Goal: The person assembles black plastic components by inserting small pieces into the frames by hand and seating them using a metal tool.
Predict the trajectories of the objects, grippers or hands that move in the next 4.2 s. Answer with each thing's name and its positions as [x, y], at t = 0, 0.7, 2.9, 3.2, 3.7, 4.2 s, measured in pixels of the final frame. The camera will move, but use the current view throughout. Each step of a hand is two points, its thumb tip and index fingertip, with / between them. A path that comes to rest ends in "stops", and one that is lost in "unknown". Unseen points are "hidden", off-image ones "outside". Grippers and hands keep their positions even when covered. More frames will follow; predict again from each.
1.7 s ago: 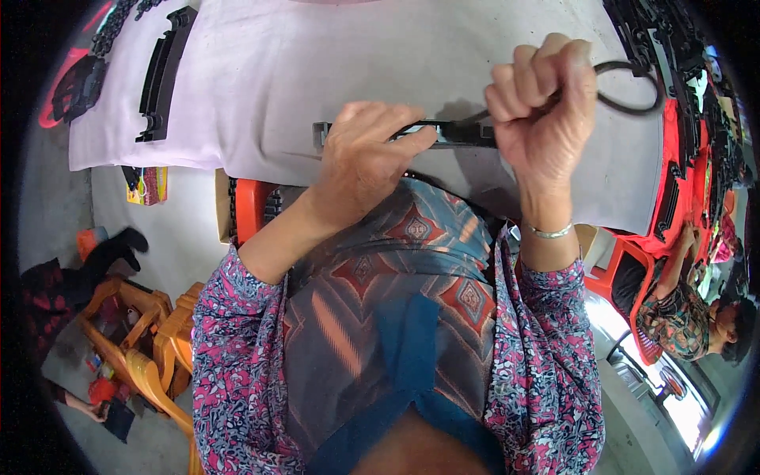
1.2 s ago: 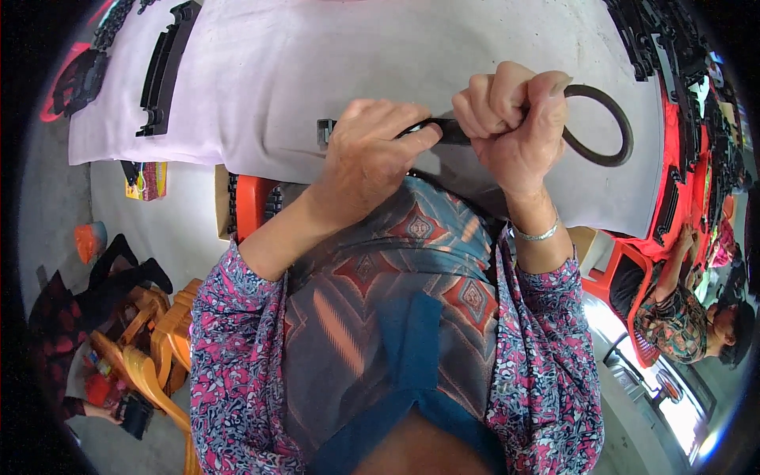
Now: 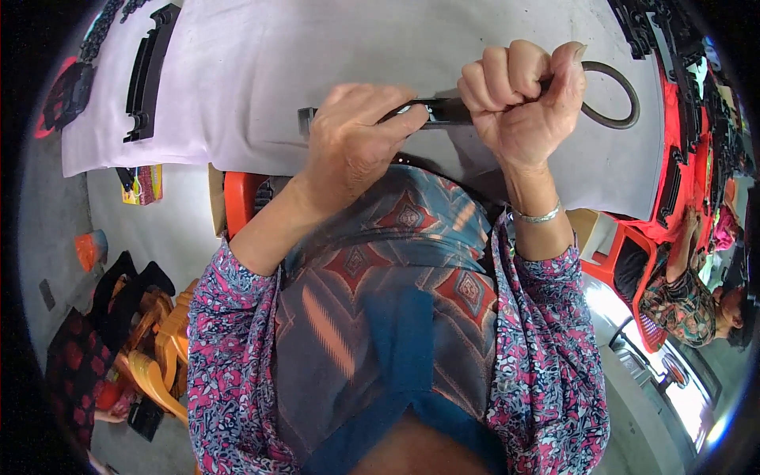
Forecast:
metal rod tool with loop handle: [544, 88] [526, 81] [527, 142] [608, 132] [560, 101] [556, 98]
long black plastic frame: [398, 114] [399, 115] [410, 94] [407, 113] stops
left hand: [400, 125]/[419, 113] [403, 124]/[420, 115] [399, 114]/[406, 61] [369, 122]/[402, 91] [404, 133]/[418, 118] [403, 134]/[422, 118]
right hand: [586, 51]/[533, 98] [573, 59]/[525, 88] [472, 134]/[459, 158] [675, 110]/[601, 110] [604, 59]/[549, 103] [595, 62]/[544, 105]

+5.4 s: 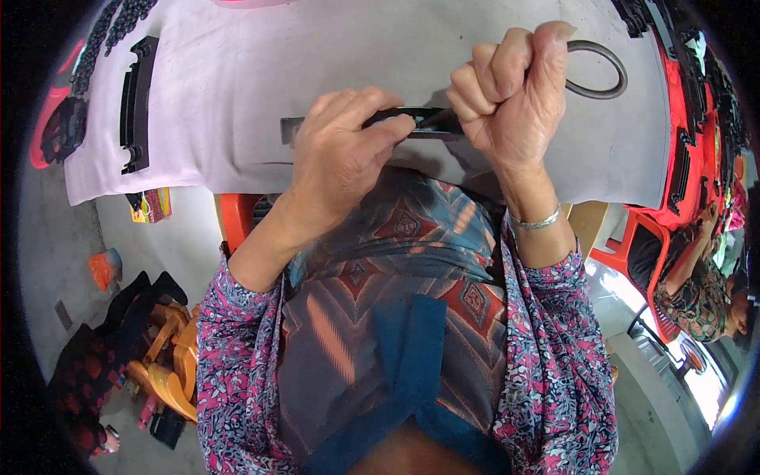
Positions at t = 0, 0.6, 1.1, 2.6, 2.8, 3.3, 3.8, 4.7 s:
metal rod tool with loop handle: [525, 81] [499, 66] [511, 71] [574, 57] [546, 60] [526, 66] [526, 73] [526, 73]
left hand: [389, 137]/[402, 126] [390, 134]/[399, 120] [390, 132]/[400, 121] [385, 140]/[392, 99] [364, 136]/[374, 91] [369, 135]/[371, 108] [371, 137]/[370, 111] [393, 139]/[395, 122]
right hand: [570, 40]/[515, 86] [525, 14]/[485, 75] [549, 24]/[498, 76] [585, 7]/[556, 40] [531, 30]/[533, 37] [509, 59]/[522, 40] [413, 162]/[428, 132] [409, 151]/[403, 134]

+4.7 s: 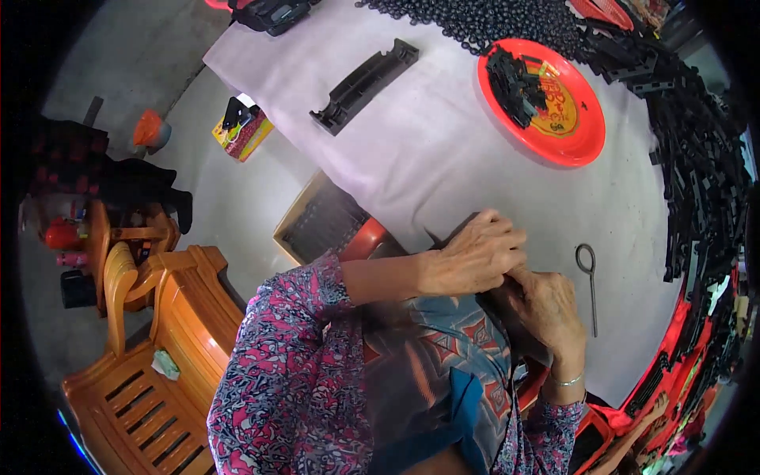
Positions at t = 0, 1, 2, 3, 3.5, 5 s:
long black plastic frame: [505, 273] [382, 86] stops
long black plastic frame: hidden hidden hidden hidden [688, 259] [666, 240]
left hand: [498, 275]/[509, 266] [378, 114]/[361, 94] [377, 104]/[371, 84] [525, 293]/[513, 278] [515, 276]/[498, 271] [501, 296]/[502, 286]
right hand: [506, 290]/[510, 277] [572, 281]/[559, 295] [544, 273]/[551, 305] [572, 296]/[543, 267] [544, 271]/[529, 256] [656, 258]/[653, 262]

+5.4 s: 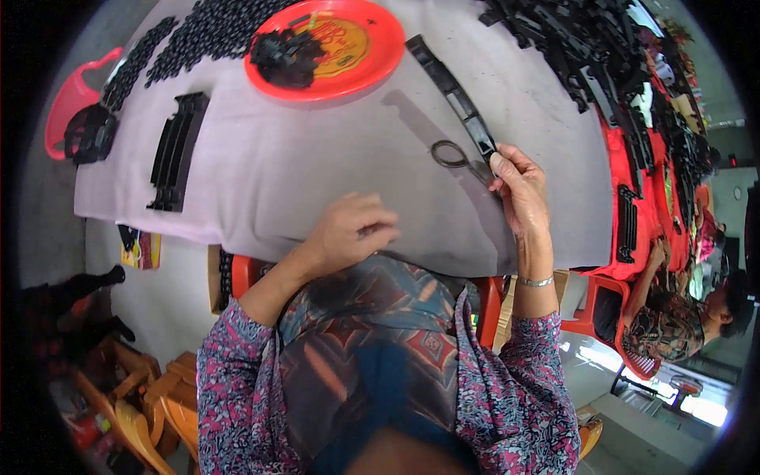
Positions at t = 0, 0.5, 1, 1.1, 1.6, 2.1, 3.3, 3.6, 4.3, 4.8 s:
long black plastic frame: [460, 103] [379, 166] [397, 214] [393, 213] [336, 186] [373, 174] [354, 181] [353, 184] [365, 188] [370, 193]
small green level vial: hidden hidden hidden hidden hidden hidden hidden hidden [414, 182] [394, 189]
left hand: [390, 234]/[388, 225] [370, 196]/[366, 182] [402, 242]/[399, 182] [404, 249]/[404, 192] [374, 200]/[360, 159] [387, 223]/[384, 212] [364, 205]/[371, 174] stops
right hand: [492, 156]/[488, 147] [450, 173]/[446, 164] [433, 177]/[427, 155] [411, 184]/[407, 158] [375, 220]/[381, 145] [416, 201]/[416, 173] [324, 18]/[312, 16] [328, 22]/[331, 21] [429, 181]/[414, 174] [412, 192]/[413, 182]

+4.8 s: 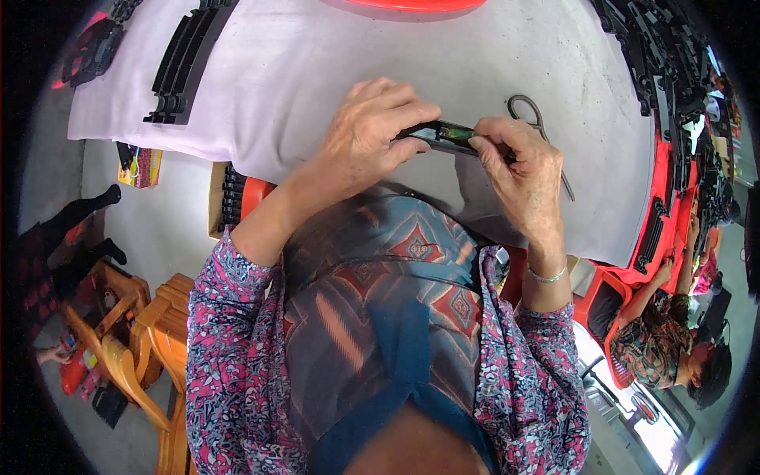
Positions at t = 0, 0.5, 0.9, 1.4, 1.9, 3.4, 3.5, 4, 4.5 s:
small green level vial: [457, 133] [451, 131] [457, 130] [454, 131] [452, 132] [438, 127] [445, 128] stops
left hand: [421, 146]/[432, 115] [420, 144]/[431, 114] [446, 132]/[448, 116] [440, 127]/[444, 115] [435, 125]/[437, 116] [403, 143]/[415, 110] [402, 143]/[415, 112] [398, 144]/[409, 109] [407, 144]/[421, 113]
right hand: [477, 142]/[480, 131] [467, 141]/[471, 136] [468, 140]/[470, 135] [465, 141]/[468, 136] [474, 152]/[477, 127] [453, 142]/[453, 132] [505, 116]/[504, 107] [481, 105]/[478, 100] [481, 106]/[481, 104]

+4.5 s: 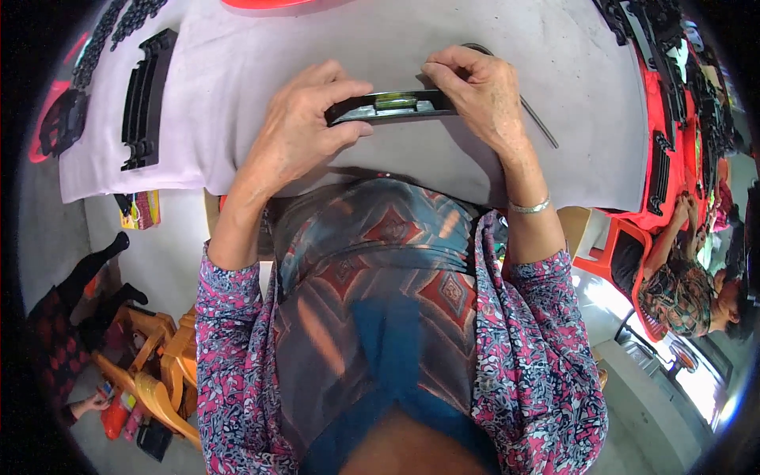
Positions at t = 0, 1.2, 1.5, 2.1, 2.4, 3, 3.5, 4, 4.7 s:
metal rod tool with loop handle: [519, 97] [505, 82] [499, 80] [528, 76] [559, 48] [491, 43] [477, 41] [552, 41] [494, 60]
long black plastic frame: [392, 104] [376, 99] [377, 98] [392, 101] [392, 103] [394, 102] [393, 100] [397, 105] [392, 128]
small green level vial: [395, 101] [375, 97] [377, 96] [392, 99] [393, 99] [396, 98] [395, 96] [398, 102] [395, 122]
left hand: [361, 126]/[366, 90] [341, 126]/[344, 92] [345, 128]/[344, 92] [358, 127]/[358, 89] [360, 127]/[361, 92] [362, 126]/[363, 90] [364, 121]/[366, 90] [363, 126]/[365, 90] [360, 144]/[370, 96]
right hand: [429, 67]/[430, 66] [470, 54]/[479, 40] [480, 69]/[488, 57] [509, 74]/[505, 67] [599, 15]/[575, 25] outside/[501, 48] outside/[485, 37] outside [476, 29]/[489, 28]

